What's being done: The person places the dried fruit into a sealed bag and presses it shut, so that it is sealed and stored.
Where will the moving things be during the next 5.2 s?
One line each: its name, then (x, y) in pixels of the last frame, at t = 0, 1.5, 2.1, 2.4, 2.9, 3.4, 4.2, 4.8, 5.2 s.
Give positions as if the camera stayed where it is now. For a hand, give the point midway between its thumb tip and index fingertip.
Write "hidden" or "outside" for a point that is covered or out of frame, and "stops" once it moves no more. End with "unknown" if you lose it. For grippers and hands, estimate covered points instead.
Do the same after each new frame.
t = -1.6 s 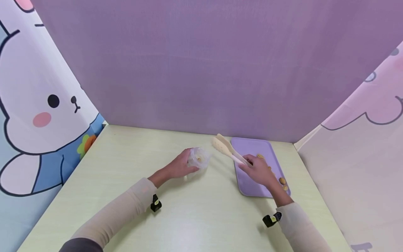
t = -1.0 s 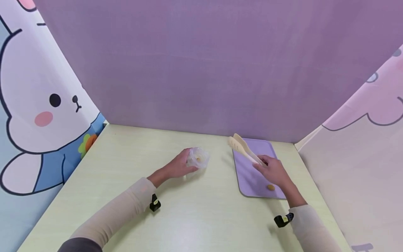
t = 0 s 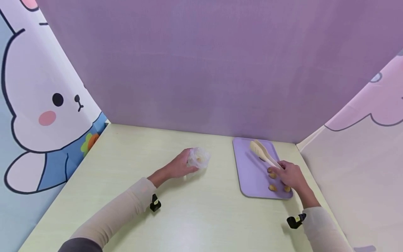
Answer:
cream plastic tongs: (266, 155) (273, 161) (273, 161) (274, 160) (272, 158) (265, 157) (254, 155) (243, 155) (235, 155)
tan almond: (262, 159) (262, 158) (261, 158) (261, 156) (259, 154) (254, 153) (241, 152) (229, 152) (221, 153)
right hand: (272, 166) (281, 173) (281, 172) (281, 171) (279, 169) (273, 169) (263, 167) (252, 167) (244, 168)

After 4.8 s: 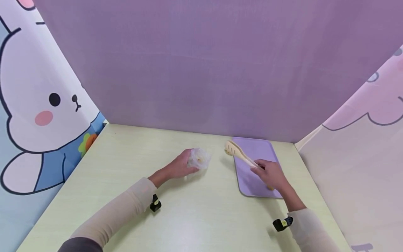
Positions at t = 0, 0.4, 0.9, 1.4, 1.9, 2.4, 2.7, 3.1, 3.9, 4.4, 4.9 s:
cream plastic tongs: (242, 155) (233, 155) (223, 156) (220, 154) (230, 152) (242, 153) (247, 154) (253, 156) (272, 163) (277, 168) (278, 169)
tan almond: (227, 152) (219, 153) (208, 154) hidden hidden hidden hidden hidden hidden hidden hidden
right hand: (251, 167) (242, 168) (234, 168) (230, 167) (239, 165) (250, 165) (255, 168) (261, 169) (280, 176) (286, 181) (287, 182)

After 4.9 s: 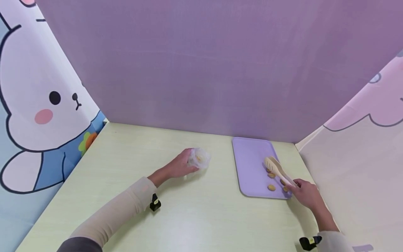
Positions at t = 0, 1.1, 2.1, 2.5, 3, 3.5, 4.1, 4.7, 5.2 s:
cream plastic tongs: (280, 172) (278, 169) (264, 162) (258, 159) (249, 157) (238, 156) (227, 156) (221, 153) (223, 152)
tan almond: (269, 169) (265, 164) (252, 158) (245, 155) (237, 153) (225, 152) (212, 152) hidden hidden
right hand: (288, 186) (285, 182) (271, 175) (266, 172) (258, 169) (247, 168) (236, 168) (231, 165) (232, 165)

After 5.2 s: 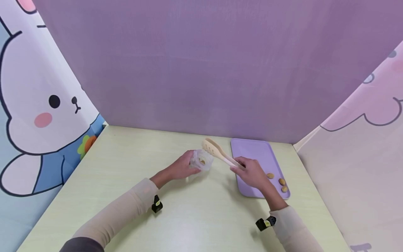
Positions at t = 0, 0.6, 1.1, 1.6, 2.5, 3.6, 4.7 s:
cream plastic tongs: (221, 153) (230, 154) (240, 156) (253, 158) (272, 168) (280, 178) (276, 173)
tan almond: (270, 176) (270, 176) (270, 176) (270, 176) (270, 176) (269, 175) (264, 170)
right hand: (230, 165) (238, 166) (248, 168) (261, 171) (281, 181) (290, 191) (283, 187)

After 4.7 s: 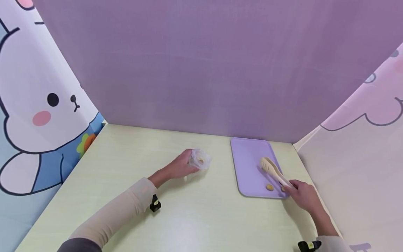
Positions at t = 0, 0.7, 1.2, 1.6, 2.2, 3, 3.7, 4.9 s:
cream plastic tongs: (276, 173) (264, 165) (255, 161) (249, 160) (236, 156) (222, 153) (220, 153) (242, 155)
tan almond: (264, 169) (251, 162) (243, 158) (236, 157) (222, 154) (208, 152) (207, 162) (206, 162)
right hand: (283, 187) (272, 179) (265, 174) (258, 172) (245, 169) (231, 165) (230, 164) (250, 169)

